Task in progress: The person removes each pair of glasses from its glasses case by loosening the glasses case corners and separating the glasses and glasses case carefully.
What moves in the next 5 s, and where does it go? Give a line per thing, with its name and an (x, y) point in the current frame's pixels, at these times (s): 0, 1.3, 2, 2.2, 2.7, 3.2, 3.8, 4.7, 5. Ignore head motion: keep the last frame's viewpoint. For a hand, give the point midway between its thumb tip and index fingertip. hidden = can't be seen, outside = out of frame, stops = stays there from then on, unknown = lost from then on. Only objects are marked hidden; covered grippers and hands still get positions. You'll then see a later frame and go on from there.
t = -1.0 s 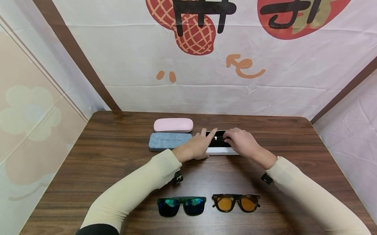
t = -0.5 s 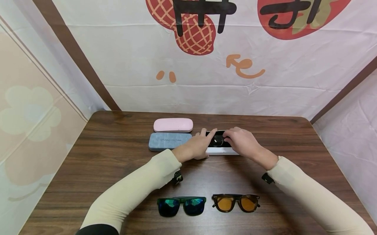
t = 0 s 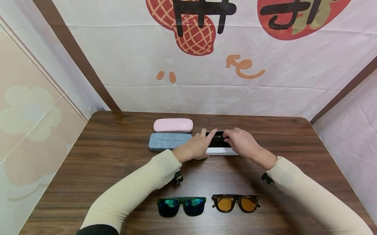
brown tortoiseshell rectangular sunglasses: (224, 141) (233, 142) (248, 147) (254, 153) (266, 166) (280, 180) (289, 195) (289, 199) (290, 200)
right hand: (217, 140) (227, 141) (242, 147) (247, 153) (259, 164) (273, 178) (283, 192) (283, 197) (283, 198)

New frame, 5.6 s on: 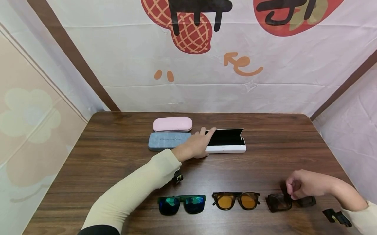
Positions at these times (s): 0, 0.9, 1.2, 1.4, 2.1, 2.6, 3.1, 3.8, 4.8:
right hand: (283, 196) (284, 195) (284, 195) (284, 195) (282, 191) (269, 177) (259, 166) (243, 152) (233, 125)

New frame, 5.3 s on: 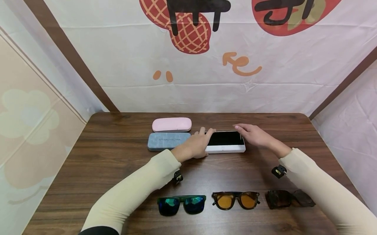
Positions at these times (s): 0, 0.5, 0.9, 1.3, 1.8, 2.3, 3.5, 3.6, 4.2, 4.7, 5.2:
white glasses case: (223, 143) (223, 143) (223, 144) (223, 144) (223, 144) (223, 145) (224, 145) (224, 145) (225, 149) (219, 154) (210, 156)
left hand: (205, 142) (205, 144) (205, 145) (204, 145) (204, 146) (204, 146) (203, 146) (203, 147) (205, 149) (198, 153) (190, 156)
right hand: (227, 126) (224, 132) (224, 136) (224, 140) (224, 143) (225, 144) (227, 144) (227, 145) (229, 149) (224, 154) (215, 157)

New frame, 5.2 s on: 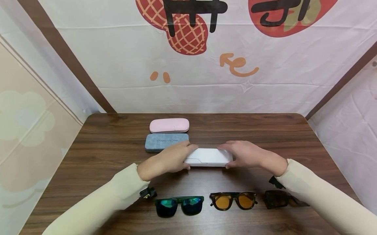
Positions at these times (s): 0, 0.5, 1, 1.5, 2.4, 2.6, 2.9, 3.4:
white glasses case: (208, 157) (200, 161) (186, 163) (171, 164) (163, 164) (163, 165) (163, 165) hidden
left hand: (187, 157) (178, 161) (165, 163) (152, 163) (144, 164) stops
right hand: (213, 158) (204, 161) (193, 163) (180, 162) (171, 165) stops

